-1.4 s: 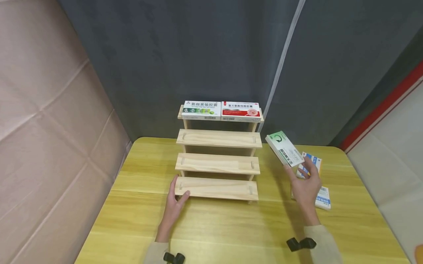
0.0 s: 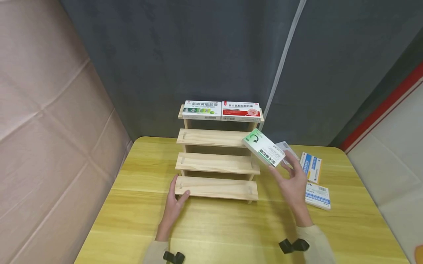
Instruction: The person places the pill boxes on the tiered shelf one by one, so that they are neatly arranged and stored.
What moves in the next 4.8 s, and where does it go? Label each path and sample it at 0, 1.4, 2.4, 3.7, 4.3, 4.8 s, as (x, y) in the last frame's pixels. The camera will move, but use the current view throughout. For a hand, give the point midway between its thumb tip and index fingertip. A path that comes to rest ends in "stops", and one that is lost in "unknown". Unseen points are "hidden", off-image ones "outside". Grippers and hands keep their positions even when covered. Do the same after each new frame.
green and white pill box: (264, 148) (236, 144) (217, 141) (205, 137) stops
right hand: (278, 161) (252, 152) (231, 147) (218, 139) stops

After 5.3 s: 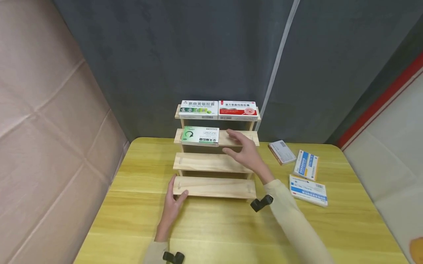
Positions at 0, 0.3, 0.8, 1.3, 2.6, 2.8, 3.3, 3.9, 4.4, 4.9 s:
right hand: (225, 140) (228, 142) (234, 146) (243, 150) (276, 169) (282, 172) (290, 181) (298, 185) (311, 189) (314, 192)

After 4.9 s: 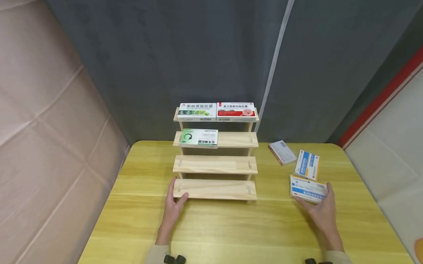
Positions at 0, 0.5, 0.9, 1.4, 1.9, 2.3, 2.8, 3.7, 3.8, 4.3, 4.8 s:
white pill box with blue stripe: (309, 191) (309, 190) (310, 190) (307, 190) (303, 189) (303, 189) (302, 189) (299, 182) (298, 180) (295, 174) (293, 169)
right hand: (316, 192) (317, 196) (319, 195) (320, 194) (319, 197) (320, 198) (319, 199) (316, 193) (315, 193) (312, 188) (310, 184)

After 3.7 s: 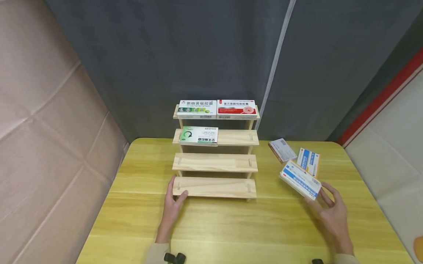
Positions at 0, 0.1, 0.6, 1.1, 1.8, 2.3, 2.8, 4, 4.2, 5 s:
white pill box with blue stripe: (301, 180) (299, 179) (297, 173) (296, 168) (287, 161) (276, 155) (264, 150) (240, 137) stops
right hand: (317, 192) (315, 191) (313, 187) (311, 182) (303, 175) (293, 167) (281, 158) (257, 140) (255, 139) (253, 137)

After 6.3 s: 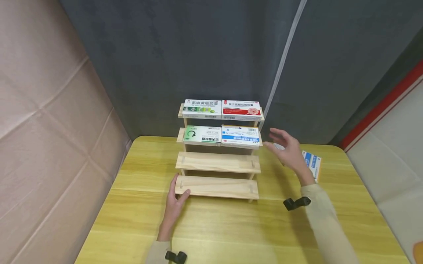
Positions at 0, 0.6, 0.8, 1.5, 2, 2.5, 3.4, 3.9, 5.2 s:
white pill box with red side and barcode: (280, 150) (280, 150) (280, 150) (280, 150) (286, 150) (287, 150) (286, 151) (288, 151) (293, 155)
right hand: (269, 136) (283, 135) (288, 135) (294, 143) (291, 149) (290, 153) (292, 158) (294, 161) (298, 167)

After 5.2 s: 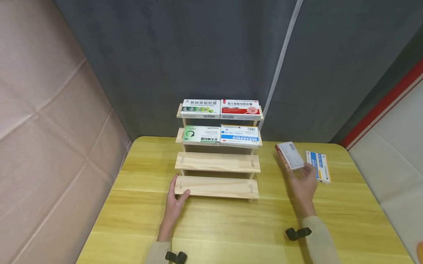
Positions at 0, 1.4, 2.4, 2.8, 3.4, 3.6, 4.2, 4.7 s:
white pill box with red side and barcode: (290, 155) (292, 161) (283, 165) (271, 168) (252, 170) (246, 170) (229, 171) (217, 169)
right hand: (298, 166) (302, 174) (294, 182) (284, 184) (266, 184) (260, 183) (244, 181) (232, 176)

